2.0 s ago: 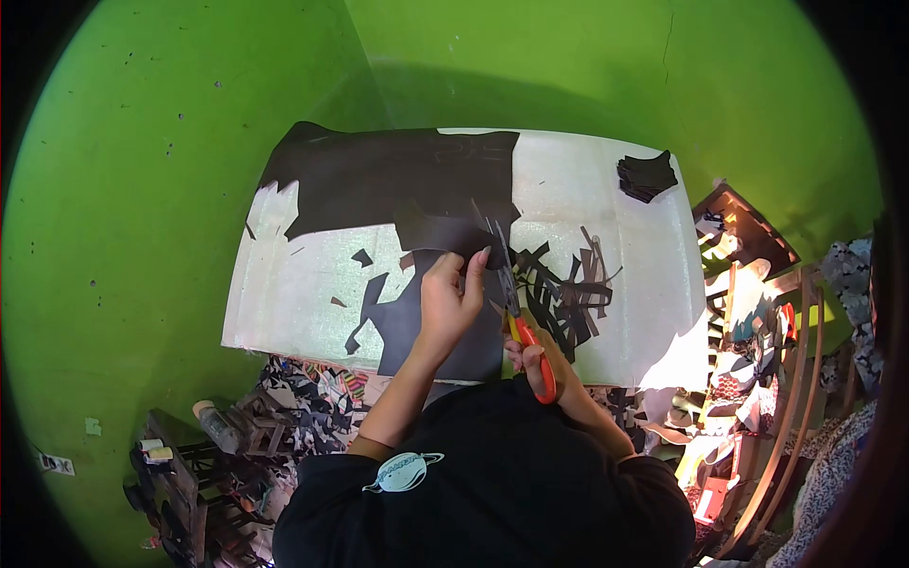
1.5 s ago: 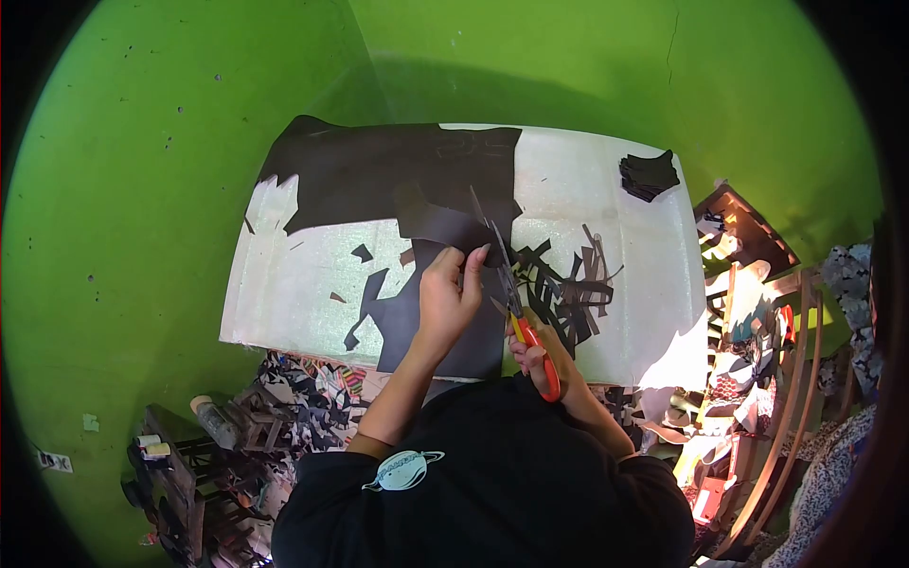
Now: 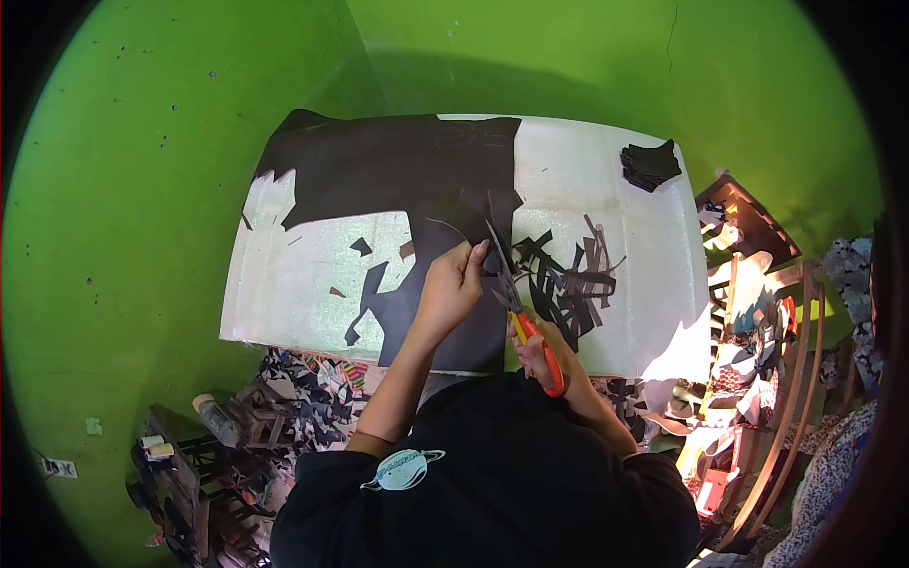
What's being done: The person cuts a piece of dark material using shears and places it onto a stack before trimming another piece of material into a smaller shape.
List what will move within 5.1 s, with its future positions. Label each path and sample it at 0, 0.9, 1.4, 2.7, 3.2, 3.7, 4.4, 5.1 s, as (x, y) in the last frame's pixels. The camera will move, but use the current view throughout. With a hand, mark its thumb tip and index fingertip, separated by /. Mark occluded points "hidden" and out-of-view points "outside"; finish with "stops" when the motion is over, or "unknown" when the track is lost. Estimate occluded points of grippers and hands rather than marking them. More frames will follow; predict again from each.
left hand: (482, 247)/(470, 271) (467, 245)/(461, 263) (457, 243)/(451, 259) (461, 244)/(457, 261) (461, 246)/(457, 265) (471, 255)/(462, 274) (478, 264)/(469, 283) (480, 263)/(471, 284)

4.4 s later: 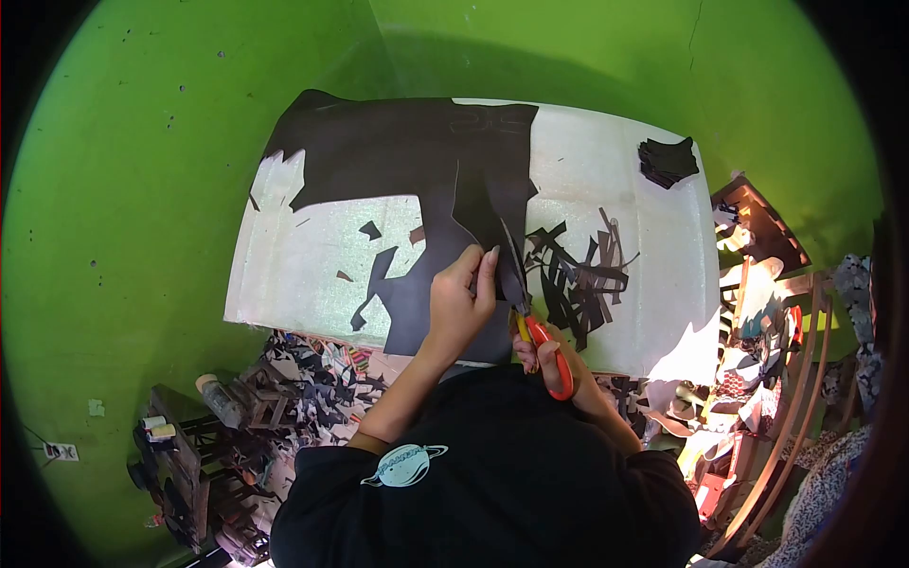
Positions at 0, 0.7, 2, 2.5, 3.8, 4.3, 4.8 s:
shears with orange and yellow handles: (524, 311) (525, 311) (523, 325) (525, 330) (525, 338) stops
small dark leather piece: (483, 223) (483, 224) (496, 245) (495, 255) (478, 247) (477, 243) (488, 253)
left hand: (492, 256)/(482, 275) (494, 254)/(483, 275) (506, 284)/(497, 308) (503, 294)/(498, 317) (479, 265)/(476, 270) (482, 264)/(482, 264) (491, 275)/(495, 280)
right hand: (533, 348)/(514, 335) (531, 343)/(516, 344) (545, 345)/(508, 354) (535, 349)/(522, 315) (557, 369)/(524, 295) (552, 363)/(527, 294) (569, 374)/(527, 291)

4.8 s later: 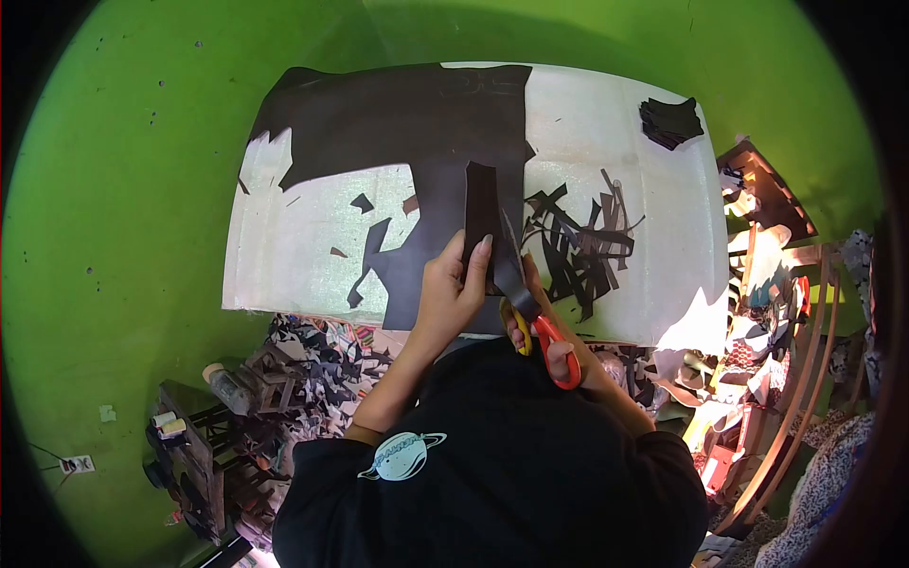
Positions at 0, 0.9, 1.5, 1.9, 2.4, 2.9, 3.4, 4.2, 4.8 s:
shears with orange and yellow handles: (528, 311) (521, 307) (526, 309) (534, 309) (535, 307) (536, 302) (540, 301) stops
small dark leather piece: (481, 220) (459, 207) (473, 216) (486, 217) (488, 218) (495, 223) (505, 229) (510, 240) (510, 244)
left hand: (486, 244)/(490, 249) (466, 228)/(469, 222) (485, 239)/(489, 232) (498, 241)/(504, 234) (500, 241)/(507, 237) (508, 247)/(514, 239) (518, 251)/(524, 250) (520, 267)/(529, 264) (519, 269)/(529, 268)
right hand: (575, 352)/(527, 259) (573, 343)/(526, 265) (542, 336)/(531, 259) (547, 332)/(532, 260) (563, 340)/(537, 262) (573, 339)/(536, 265) (564, 346)/(545, 261) (567, 349)/(551, 253) (568, 345)/(553, 253)

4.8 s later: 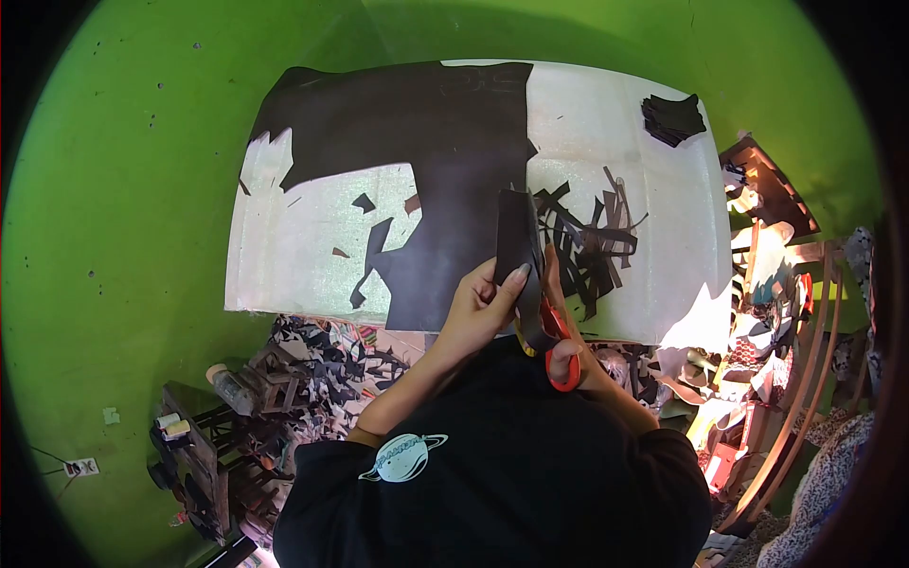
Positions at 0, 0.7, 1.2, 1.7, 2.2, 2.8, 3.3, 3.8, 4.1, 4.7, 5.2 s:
shears with orange and yellow handles: (547, 301) (551, 296) (556, 287) (559, 277) (573, 263) (528, 289) stops
small dark leather piece: (513, 244) (523, 251) (534, 263) (536, 269) (503, 259) (475, 245) (484, 249) stops
left hand: (522, 269)/(533, 268) (532, 282)/(545, 274) (539, 293)/(551, 285) (538, 296)/(548, 294) (496, 269)/(499, 261) (463, 240)/(465, 233) (475, 247)/(477, 232) stops
right hand: (572, 347)/(556, 253) (573, 351)/(567, 252) (569, 344)/(554, 263) (584, 335)/(574, 247) (593, 313)/(563, 251) (544, 335)/(530, 283) (556, 335)/(527, 286) unknown

